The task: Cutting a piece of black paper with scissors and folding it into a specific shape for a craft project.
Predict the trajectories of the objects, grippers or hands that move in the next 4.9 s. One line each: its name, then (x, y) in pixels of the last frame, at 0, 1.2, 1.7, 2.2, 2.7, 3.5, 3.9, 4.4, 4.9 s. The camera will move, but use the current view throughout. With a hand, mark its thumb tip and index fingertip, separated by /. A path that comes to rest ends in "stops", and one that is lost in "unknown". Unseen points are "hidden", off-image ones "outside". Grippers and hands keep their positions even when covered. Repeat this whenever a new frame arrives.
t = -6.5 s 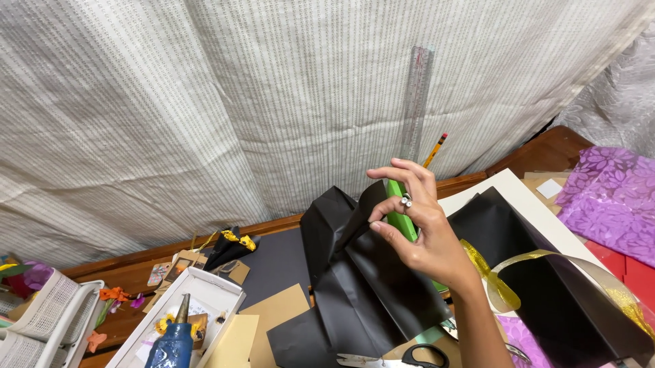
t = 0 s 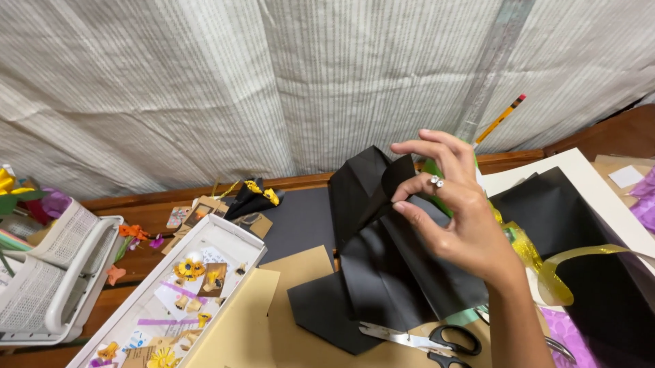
small black paper cone: (389, 186) (386, 182) (387, 184) (393, 183) (403, 172) (394, 174) (399, 176) (393, 180) (386, 172)
right hand: (394, 202)/(398, 207) (390, 199)/(392, 202) (388, 199)/(391, 203) (396, 196)/(399, 203) (414, 178)/(416, 185) (417, 179)/(419, 183) (422, 179)/(426, 184) (418, 186)/(423, 193) (409, 182)/(412, 187)

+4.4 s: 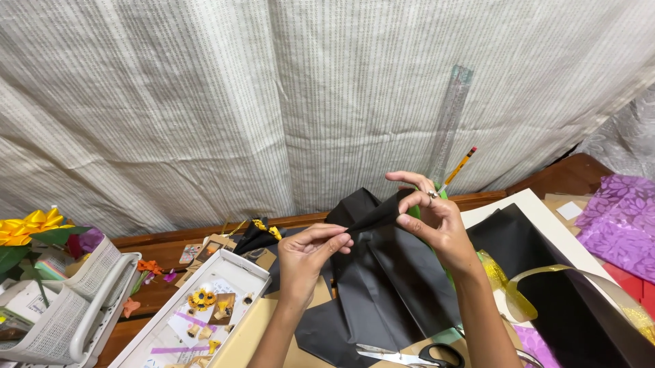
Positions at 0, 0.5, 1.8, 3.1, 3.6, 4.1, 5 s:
small black paper cone: (379, 213) (373, 207) (377, 214) (379, 220) (381, 216) (381, 219) (348, 229)
left hand: (346, 237)/(346, 230) (342, 233)/(336, 227) (359, 254)/(357, 245) (370, 260)/(377, 263) (361, 264)/(368, 267) (362, 272)/(367, 260) (353, 267)/(351, 248)
right hand: (397, 215)/(401, 221) (391, 213)/(393, 217) (382, 213)/(385, 215) (381, 215)/(383, 215) (384, 213)/(388, 214) (382, 218)/(384, 219) (352, 257)/(357, 257)

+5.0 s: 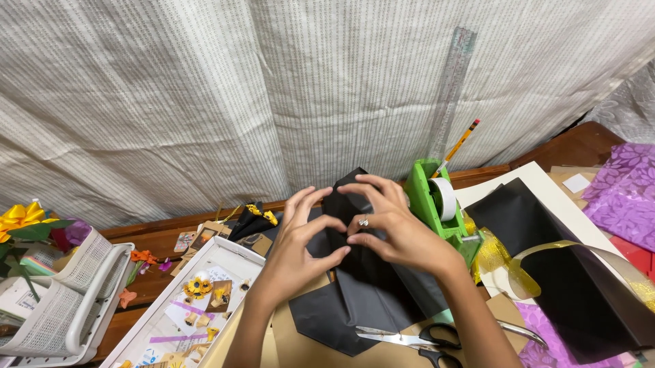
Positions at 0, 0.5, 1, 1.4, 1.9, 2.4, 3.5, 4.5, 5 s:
small black paper cone: (341, 213) (334, 218) (299, 202) (299, 199) (303, 197) (304, 198) (306, 194) (313, 203) (316, 202)
left hand: (348, 251)/(345, 232) (337, 255)/(336, 259) (288, 209)/(289, 208) (282, 204)/(284, 200) (290, 204)/(290, 201) (293, 205)/(293, 202) (297, 208)/(295, 202) (304, 207)/(309, 213) (308, 211)/(305, 210)
right hand: (346, 242)/(352, 241) (337, 251)/(346, 250) (370, 205)/(364, 178) (369, 196)/(359, 195) (353, 207)/(347, 216) (351, 217)/(348, 219) (357, 211)/(352, 209) (362, 213)/(359, 211) (365, 210)/(362, 207)

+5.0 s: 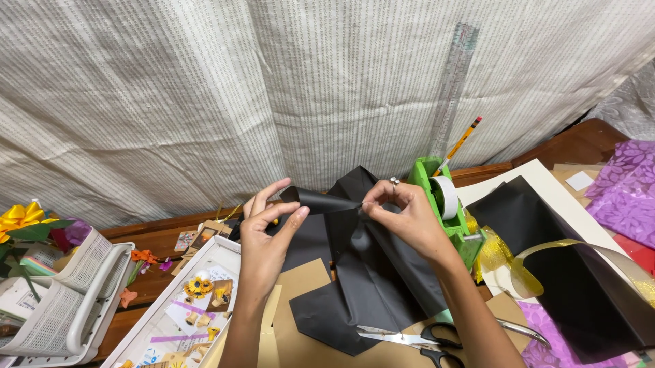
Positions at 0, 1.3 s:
left hand: (307, 211)/(304, 209) (286, 203)/(289, 202)
right hand: (365, 209)/(362, 207) (369, 196)/(362, 196)

